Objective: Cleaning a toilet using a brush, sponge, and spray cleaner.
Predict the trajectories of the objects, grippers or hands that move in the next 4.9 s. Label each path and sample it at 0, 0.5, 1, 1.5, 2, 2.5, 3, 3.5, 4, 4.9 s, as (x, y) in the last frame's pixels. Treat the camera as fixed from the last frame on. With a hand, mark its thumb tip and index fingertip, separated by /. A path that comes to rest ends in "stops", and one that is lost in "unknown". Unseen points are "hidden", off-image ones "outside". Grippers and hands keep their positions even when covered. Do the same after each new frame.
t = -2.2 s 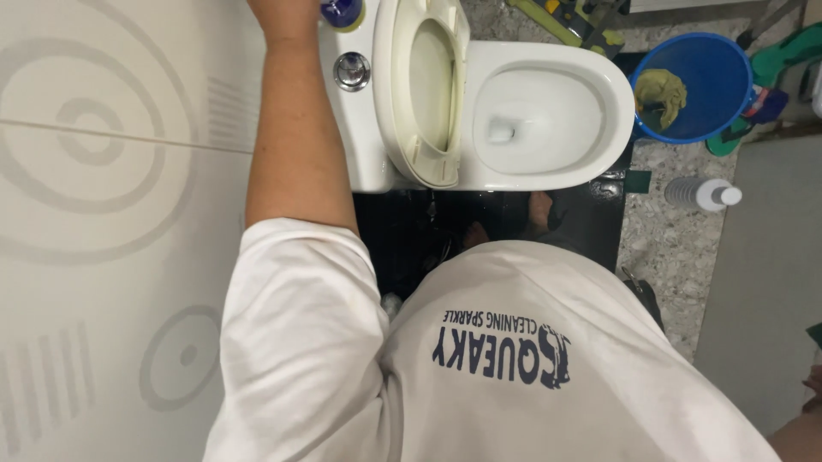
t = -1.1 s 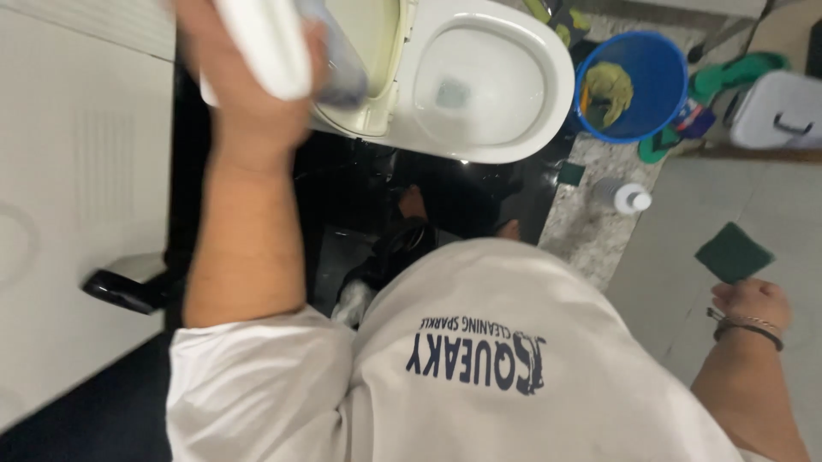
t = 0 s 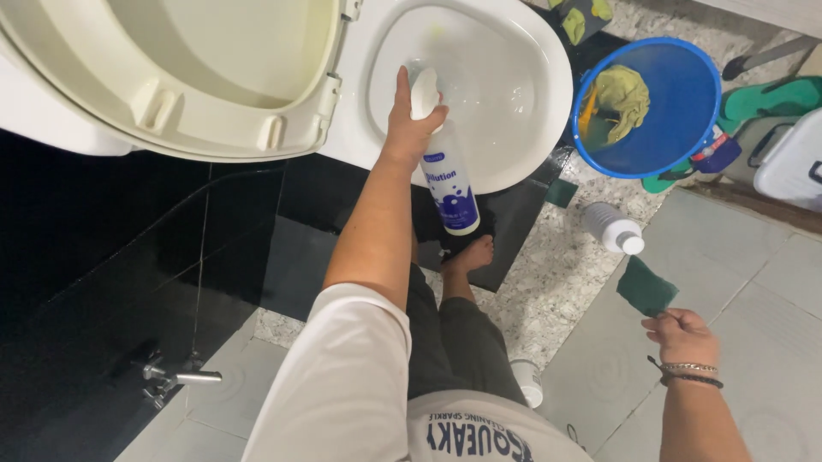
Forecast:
white and blue spray bottle: (444, 173) (475, 199) (476, 218) (461, 227) (467, 205) (391, 202) (361, 170) (358, 154) (383, 130) (439, 227)
dark green scouring pad: (646, 286) (645, 289) (651, 286) (662, 283) (667, 285) (674, 281) (673, 285) (646, 290) (644, 293) (706, 375)
left hand: (445, 110)/(402, 69) (492, 132)/(463, 80) (497, 158)/(475, 112) (475, 169)/(444, 126) (468, 154)/(432, 120) (425, 130)/(398, 103) (413, 103)/(402, 68) (423, 106)/(421, 61) (447, 99)/(465, 45) (515, 219)/(546, 174)
right hand: (665, 316)/(660, 315) (662, 318)/(658, 316) (670, 312)/(666, 311) (678, 310)/(676, 311) (684, 315)/(680, 316) (693, 313)/(691, 311) (688, 315)/(685, 314) (658, 318)/(653, 318) (659, 324)/(653, 323) (721, 406)/(718, 403)

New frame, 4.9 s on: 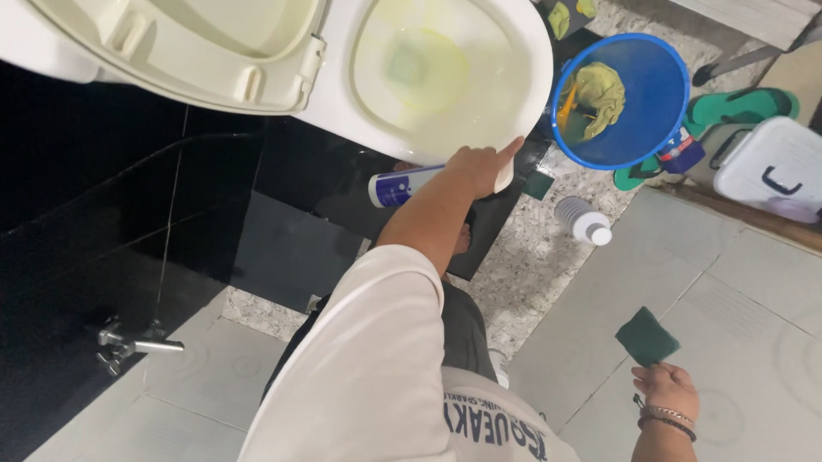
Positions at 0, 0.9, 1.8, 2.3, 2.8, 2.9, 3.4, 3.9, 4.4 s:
white and blue spray bottle: (414, 184) (325, 193) (297, 147) (315, 110) (336, 66) (344, 59) (399, 92) (401, 152) (321, 173)
dark green scouring pad: (646, 338) (602, 304) (564, 292) (625, 245) (633, 228) (630, 231) (610, 272) (593, 302) (568, 308)
left hand: (488, 180)/(520, 136) (362, 161)/(357, 121) (326, 113)/(322, 63) (359, 40)/outside outside outside (482, 56)/outside (472, 131)/(498, 81) (360, 147)/(365, 102)
right hand: (657, 364)/(654, 363) (613, 334)/(613, 330) (573, 321)/(572, 318) (633, 276)/(632, 276) (648, 252)/(644, 251) (643, 253)/(640, 253) (617, 298)/(618, 298) (601, 325)/(596, 327) (574, 336)/(574, 334)

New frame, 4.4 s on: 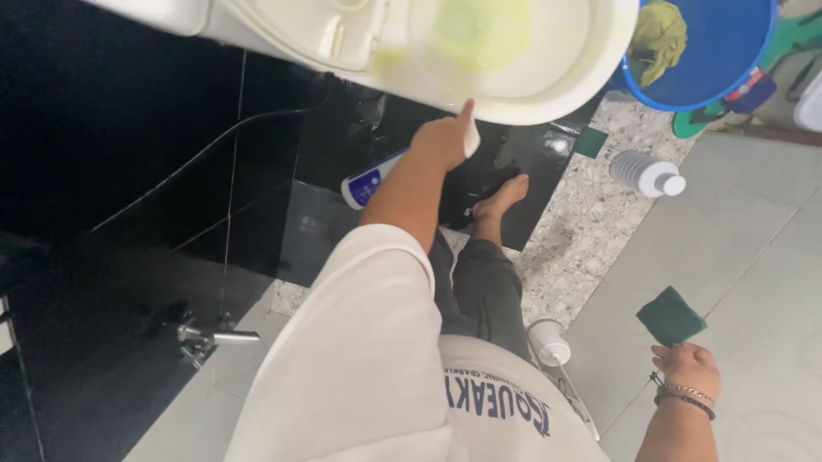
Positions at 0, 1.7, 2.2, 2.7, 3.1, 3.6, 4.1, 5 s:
white and blue spray bottle: (383, 176) outside stops
dark green scouring pad: (670, 317) (678, 159) (587, 13) outside outside outside outside outside
right hand: (681, 347)/(678, 345) (683, 193)/(672, 193) (606, 40)/(619, 24) outside outside outside outside outside

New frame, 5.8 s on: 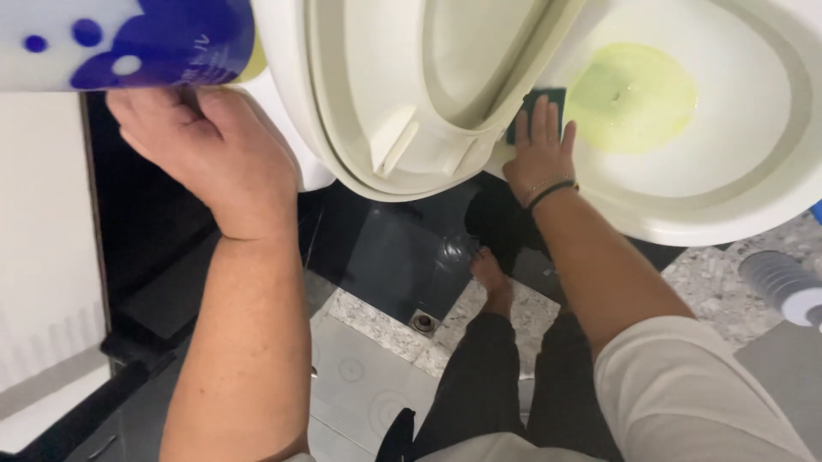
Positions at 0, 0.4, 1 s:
dark green scouring pad: (537, 114) (520, 152) (588, 214)
left hand: (207, 91)/(207, 78) (192, 90)/(188, 61) (198, 90)/(195, 57)
right hand: (512, 165)/(523, 110) (487, 196)/(505, 139) (538, 244)/(558, 198)

